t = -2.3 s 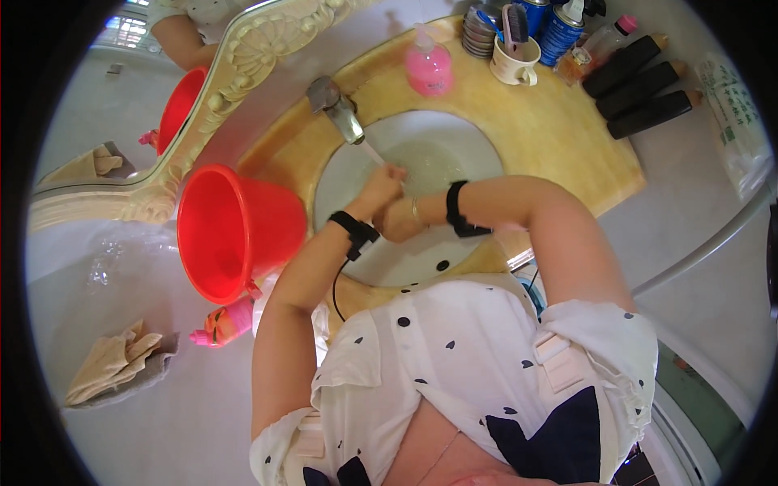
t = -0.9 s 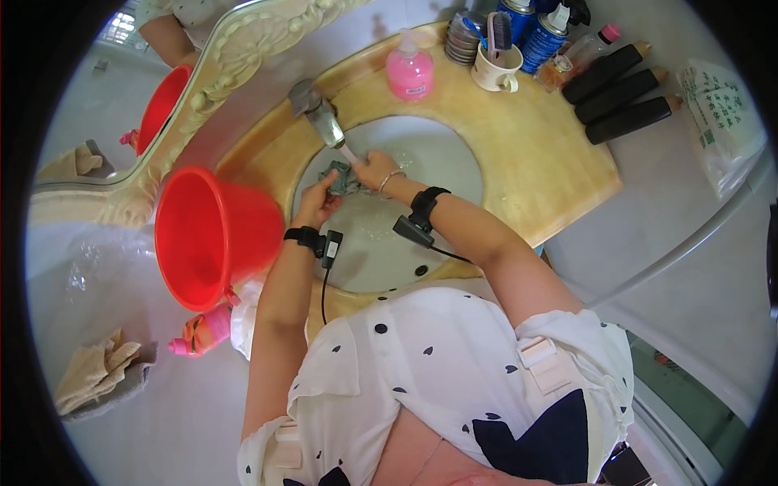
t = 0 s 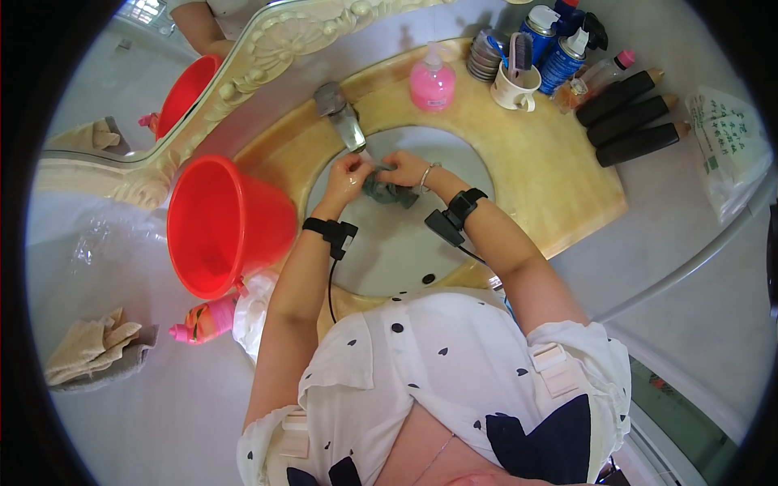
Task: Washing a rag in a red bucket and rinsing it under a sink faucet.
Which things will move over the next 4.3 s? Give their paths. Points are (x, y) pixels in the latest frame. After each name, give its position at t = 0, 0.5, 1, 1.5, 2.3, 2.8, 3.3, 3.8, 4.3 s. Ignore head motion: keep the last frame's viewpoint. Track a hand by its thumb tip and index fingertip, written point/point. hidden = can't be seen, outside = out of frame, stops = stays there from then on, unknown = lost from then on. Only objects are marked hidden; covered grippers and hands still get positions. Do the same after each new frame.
grey-green rag: (387, 187) (379, 193) (397, 170) (355, 172) (336, 179) (360, 182) (332, 213) (361, 212) (354, 245)
left hand: (369, 164)/(369, 163) (372, 182)/(378, 184) (372, 150)/(383, 151) (321, 217)/(318, 222) (312, 218)/(312, 209) (317, 222)/(318, 218) (309, 199)/(326, 200) (356, 211)/(355, 198) (342, 228)/(338, 222)
right hand: (379, 178)/(385, 172) (394, 194)/(399, 183) (394, 205)/(394, 197) (334, 219)/(333, 216) (356, 194)/(356, 186) (381, 206)/(383, 194) (341, 228)/(341, 221) (345, 207)/(345, 206) (350, 257)/(356, 250)

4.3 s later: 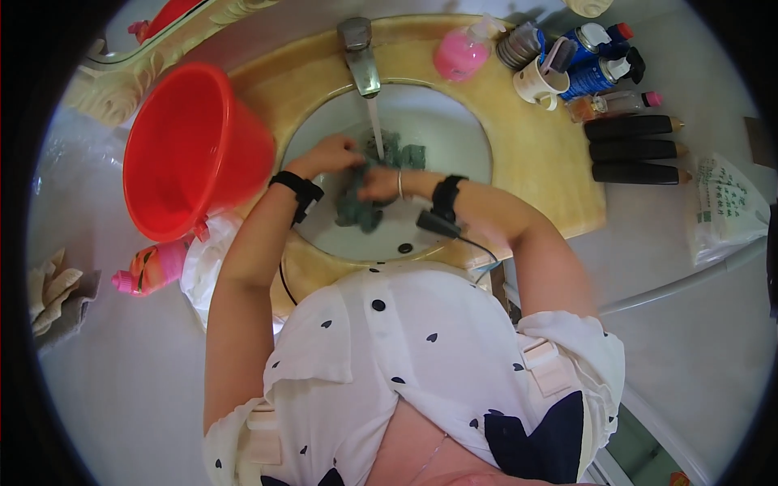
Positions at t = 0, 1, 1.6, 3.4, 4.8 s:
grey-green rag: (367, 188) (395, 133) (401, 182) (412, 118) (436, 126)
left hand: (359, 164)/(353, 155) (394, 102)/(388, 94) (387, 187)/(387, 177) (419, 101)/(409, 96) (450, 93)/(446, 96)
right hand: (360, 201)/(366, 194) (426, 152)/(424, 145) (452, 203)/(448, 203) (434, 101)/(420, 114) (436, 122)/(429, 107)

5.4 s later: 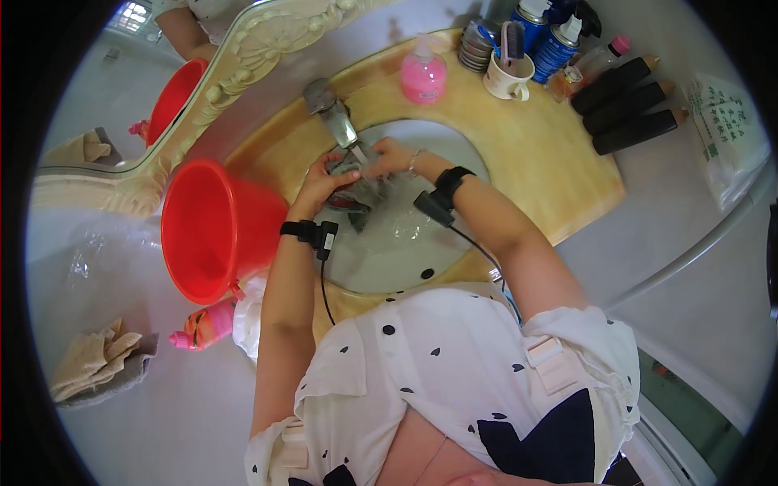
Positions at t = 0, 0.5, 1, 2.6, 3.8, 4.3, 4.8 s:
grey-green rag: (354, 185) (366, 185) (379, 185) (380, 185) (390, 165) (397, 194) (373, 200)
left hand: (360, 173)/(355, 161) (368, 175)/(368, 164) (342, 176)/(338, 177) (372, 167)/(370, 159) (383, 152)/(391, 154) (422, 182)/(431, 187) (428, 202)/(426, 209)
right hand: (372, 178)/(373, 165) (373, 175)/(376, 152) (341, 197)/(346, 186) (383, 160)/(372, 173) (387, 157)/(394, 154) (404, 241)/(402, 239) (380, 255)/(377, 252)

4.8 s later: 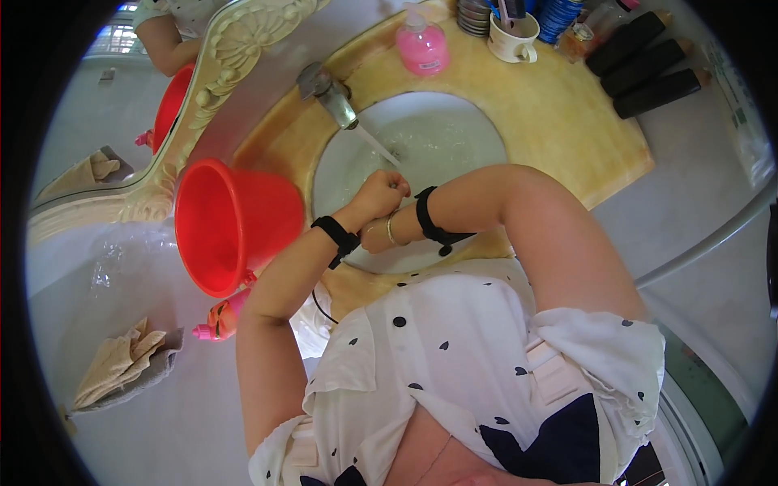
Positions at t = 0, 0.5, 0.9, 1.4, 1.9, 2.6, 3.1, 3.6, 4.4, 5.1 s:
grey-green rag: (339, 196) (318, 205) (303, 212) (287, 250) (293, 252) (330, 190) (321, 186) (335, 181) (334, 195) (285, 212)
left hand: (405, 188)/(405, 195) (394, 204)/(391, 206) (311, 197)/(298, 191) (288, 241)/(281, 234) (295, 242)/(289, 236) (313, 175)/(312, 167) (313, 196)/(312, 175) (305, 179)/(317, 176) (313, 187)/(314, 181) (222, 207)/(234, 205)
right hand: (365, 247)/(361, 245) (385, 250)/(384, 248) (349, 172)/(349, 172) (342, 186)/(345, 179) (338, 195)/(342, 186) (311, 176)/(328, 177) (310, 163)/(330, 153) (325, 175)/(325, 162) (311, 159)/(326, 170) (348, 191)/(345, 184)

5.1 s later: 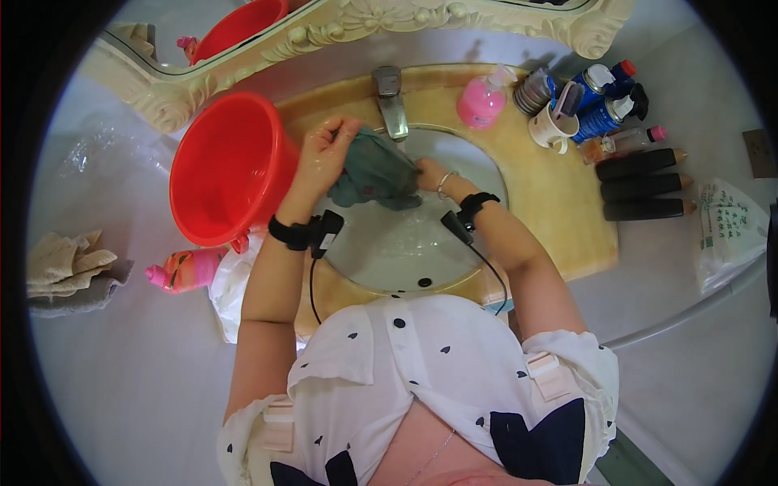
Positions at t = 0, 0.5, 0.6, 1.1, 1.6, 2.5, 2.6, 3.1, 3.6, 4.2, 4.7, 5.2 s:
grey-green rag: (374, 170) (419, 155) (437, 152) (485, 138) (491, 135) (438, 158) (445, 155) (436, 158) (433, 164) (438, 176) (443, 187) (430, 214)
left hand: (358, 124)/(364, 131) (378, 171)/(359, 166) (407, 170)/(395, 162) (420, 156)/(420, 149) (442, 169)/(445, 159) (421, 163)/(434, 162) (426, 157)/(446, 156) (441, 134)/(433, 131) (437, 143)/(434, 144) (444, 156)/(455, 158) (464, 168)/(459, 176) (450, 189)/(447, 194)
right hand: (420, 183)/(415, 177) (482, 120)/(465, 115) (494, 107)/(476, 106) (540, 106)/(527, 98) (545, 93)/(529, 84) (455, 140)/(441, 136) (466, 137)/(449, 134) (444, 137)/(429, 147) (440, 140)/(431, 155) (450, 177)/(443, 175) (436, 224)/(431, 215) (430, 243)/(422, 238)

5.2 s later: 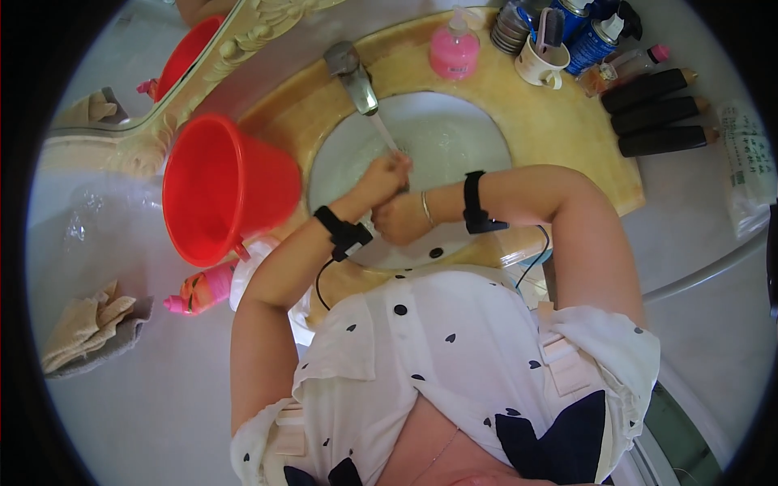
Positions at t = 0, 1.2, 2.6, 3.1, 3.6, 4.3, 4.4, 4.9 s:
grey-green rag: (391, 198) (360, 330) (416, 169) hidden hidden hidden hidden hidden
red plastic bucket: (226, 190) (351, 253) (344, 171) (341, 160) (347, 146) (354, 161) (358, 159) (349, 165)
left hand: (408, 166)/(408, 172) (299, 404)/(302, 401) (287, 243)/(293, 218) (283, 182)/(294, 155) (289, 159)/(310, 133) (322, 173)/(330, 151) (328, 170)/(337, 148) (311, 197)/(319, 174)
right hand: (399, 230)/(389, 226) (285, 293)/(301, 284) (395, 150)/(398, 136) (402, 158)/(394, 143) (457, 196)/(434, 193) (445, 178)/(447, 151) (450, 179)/(446, 152) (447, 153)/(430, 131)

